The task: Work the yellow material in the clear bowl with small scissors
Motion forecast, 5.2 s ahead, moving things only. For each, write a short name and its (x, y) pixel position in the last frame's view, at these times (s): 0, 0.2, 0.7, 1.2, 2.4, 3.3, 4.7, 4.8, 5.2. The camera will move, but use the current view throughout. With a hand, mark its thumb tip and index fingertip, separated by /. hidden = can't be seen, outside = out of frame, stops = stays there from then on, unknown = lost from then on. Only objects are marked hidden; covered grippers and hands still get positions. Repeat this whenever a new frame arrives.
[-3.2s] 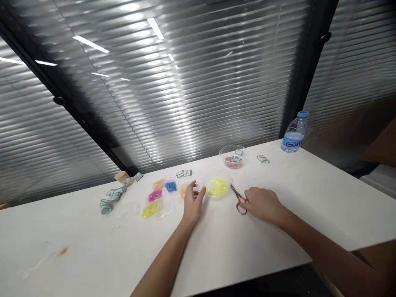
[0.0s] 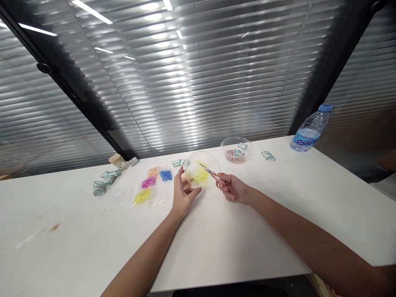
small rose-gold scissors: (212, 173) (213, 174) (215, 175) (214, 174) (214, 173) (209, 178) (208, 187) (208, 188) (207, 193)
left hand: (201, 187)/(184, 167) (204, 190)/(186, 167) (208, 194)/(190, 168) (209, 196)/(191, 170) (209, 196)/(192, 170) (199, 183)/(187, 170) (185, 179)/(181, 173) (185, 179)/(183, 175) (186, 180)/(185, 177)
right hand: (216, 174)/(222, 184) (216, 172)/(223, 184) (217, 172)/(224, 184) (217, 171)/(224, 184) (216, 171)/(224, 183) (209, 183)/(219, 194) (206, 192)/(219, 199) (206, 193)/(219, 200) (205, 199)/(219, 202)

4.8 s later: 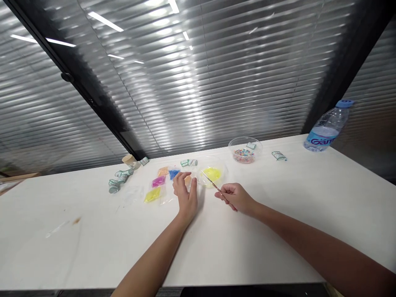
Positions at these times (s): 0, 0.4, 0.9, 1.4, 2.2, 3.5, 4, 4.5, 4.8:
left hand: (194, 179)/(191, 174) (194, 179)/(194, 176) (194, 179)/(195, 178) (194, 179)/(195, 180) (195, 180)/(196, 181) stops
right hand: (215, 193)/(227, 199) (214, 199)/(228, 202) (213, 200)/(228, 204) (213, 202)/(227, 203) (212, 203)/(227, 204) (213, 200)/(229, 206) (213, 200)/(228, 209) stops

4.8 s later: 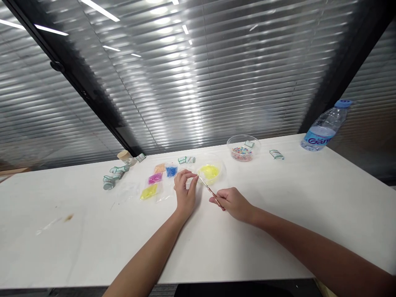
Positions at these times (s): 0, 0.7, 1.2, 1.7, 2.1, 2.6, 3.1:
left hand: (195, 177)/(196, 178) (196, 177)/(196, 178) (198, 179)/(198, 179) (199, 180)/(200, 181) stops
right hand: (209, 198)/(225, 208) (209, 200)/(224, 210) (208, 204)/(227, 207) (208, 208)/(229, 207) (207, 206)/(228, 205) (207, 203)/(226, 206) (207, 201)/(225, 206)

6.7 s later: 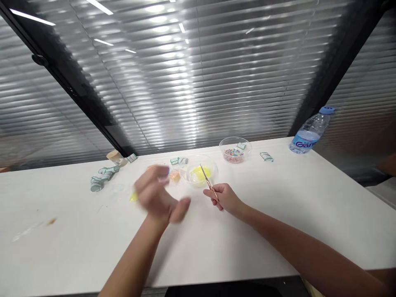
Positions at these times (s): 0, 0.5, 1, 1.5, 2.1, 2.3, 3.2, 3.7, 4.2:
left hand: (188, 178)/(169, 156) (202, 188)/(178, 161) (203, 189)/(183, 162) (203, 190)/(186, 164) (204, 192)/(190, 165) stops
right hand: (203, 192)/(215, 201) (205, 190)/(216, 201) (208, 183)/(220, 198) (208, 183)/(221, 196) (209, 183)/(220, 195) (209, 183)/(220, 195) (208, 185)/(221, 196) stops

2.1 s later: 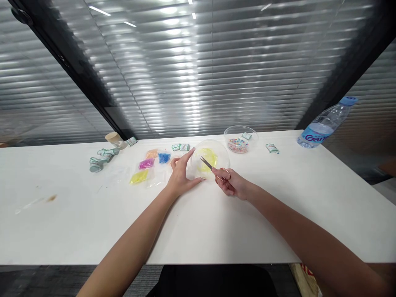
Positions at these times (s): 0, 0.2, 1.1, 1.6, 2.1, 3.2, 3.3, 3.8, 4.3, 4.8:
small rose-gold scissors: (213, 169) (213, 169) (213, 171) (213, 174) (212, 174) (212, 176) (212, 175) (209, 178) stops
left hand: (205, 179)/(192, 151) (205, 179)/(193, 151) (205, 178)/(195, 152) (204, 178)/(194, 152) (204, 178)/(195, 152) (203, 172)/(188, 151) (203, 172)/(186, 151) (191, 163)/(190, 158) (190, 163)/(191, 161) (190, 163)/(192, 162)
right hand: (211, 170)/(221, 183) (211, 170)/(222, 183) (210, 172)/(223, 184) (210, 175)/(222, 185) (209, 174)/(222, 186) (205, 182)/(221, 189) (205, 182)/(221, 190) (203, 187)/(220, 193) (203, 190)/(223, 193) (203, 192)/(223, 192)

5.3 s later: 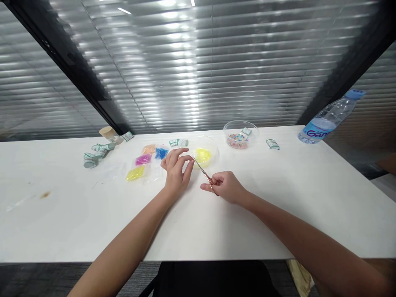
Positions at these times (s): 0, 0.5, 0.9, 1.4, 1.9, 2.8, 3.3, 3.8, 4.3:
small rose-gold scissors: (206, 175) (206, 175) (207, 176) (208, 173) (207, 172) (210, 168) (212, 169) stops
left hand: (191, 161)/(192, 161) (191, 161)/(192, 161) (191, 160)/(192, 161) (193, 160)/(192, 159) (193, 160)/(193, 159) (197, 163)/(187, 149) (201, 168)/(179, 144) (200, 170)/(184, 144) (200, 172)/(191, 148)
right hand: (201, 188)/(222, 188) (200, 189)/(221, 188) (201, 188)/(221, 188) (203, 184)/(220, 189) (203, 182)/(219, 191) (204, 176)/(219, 188) (206, 173)/(218, 186) stops

